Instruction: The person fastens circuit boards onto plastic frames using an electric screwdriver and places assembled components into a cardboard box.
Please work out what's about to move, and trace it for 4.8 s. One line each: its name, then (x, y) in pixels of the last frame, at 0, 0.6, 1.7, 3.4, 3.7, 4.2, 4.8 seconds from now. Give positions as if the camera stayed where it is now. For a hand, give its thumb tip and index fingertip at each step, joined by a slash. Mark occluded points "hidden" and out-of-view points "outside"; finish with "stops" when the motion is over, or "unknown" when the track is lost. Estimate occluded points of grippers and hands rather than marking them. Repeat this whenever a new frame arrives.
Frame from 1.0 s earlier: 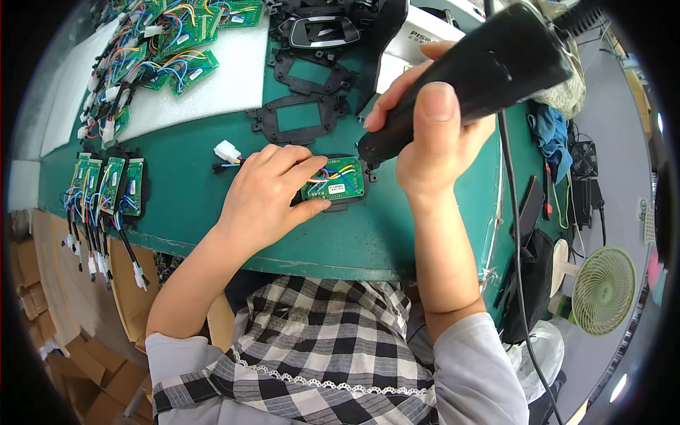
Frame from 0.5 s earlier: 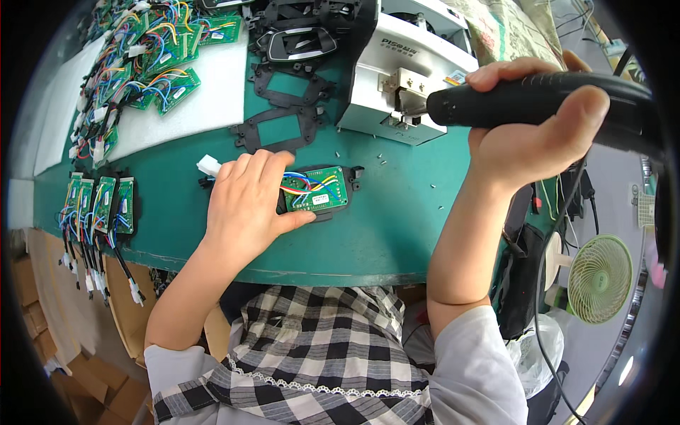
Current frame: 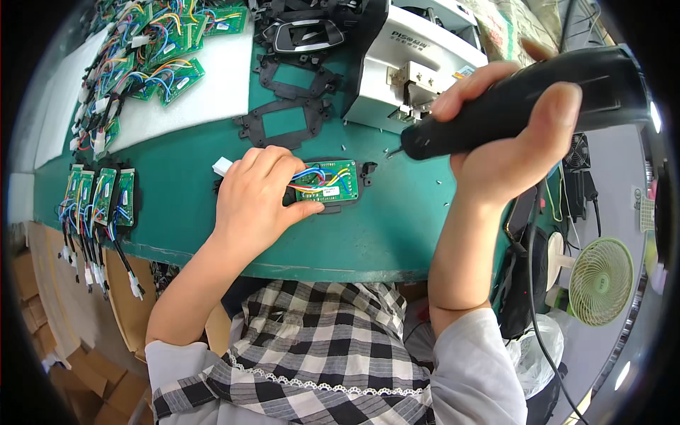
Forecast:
black electric screwdriver: (521, 106) (465, 158) (434, 91) (411, 139) (392, 144) (463, 150) (478, 151)
green circuit board on black frame: (319, 183) (316, 182) (333, 195) (326, 197) (323, 201) (329, 199) (65, 192)
left hand: (308, 208)/(295, 173) (303, 208)/(295, 172) (317, 218)/(316, 188) (312, 194)/(311, 185) (308, 192)/(307, 186) (322, 213)/(313, 189) (67, 175)/(53, 172)
right hand: (563, 86)/(500, 39) (449, 192)/(430, 96) (431, 61)/(410, 28) (391, 172)/(384, 72) (339, 212)/(356, 92) (566, 139)/(481, 56) (547, 138)/(494, 93)

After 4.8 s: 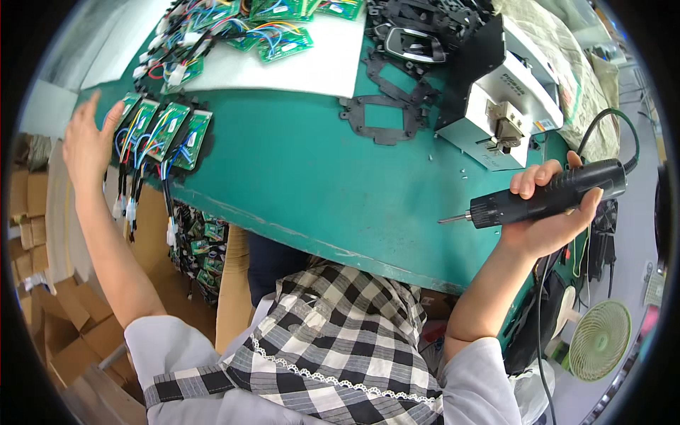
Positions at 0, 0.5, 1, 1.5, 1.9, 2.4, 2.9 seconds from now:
black electric screwdriver: (545, 197) (539, 197) (557, 210) (609, 187) (603, 164) (572, 184) (558, 166)
black plastic frame: (412, 45) (417, 31) (411, 194) stops
green circuit board with wires: (284, 44) (284, 44) (284, 44) (284, 45) (284, 50) (382, 142) hidden
left hand: (127, 92)/(111, 84) (395, 40)/(395, 30) (381, 166)/(372, 145) (278, 63)/(260, 52) (273, 69)/(268, 43) (364, 171)/(353, 130) unknown
right hand: (600, 201)/(569, 152) (591, 198)/(561, 148) (610, 225)/(592, 165) (658, 216)/(638, 149) (638, 168)/(619, 118) (625, 195)/(592, 137) (584, 162)/(558, 114)

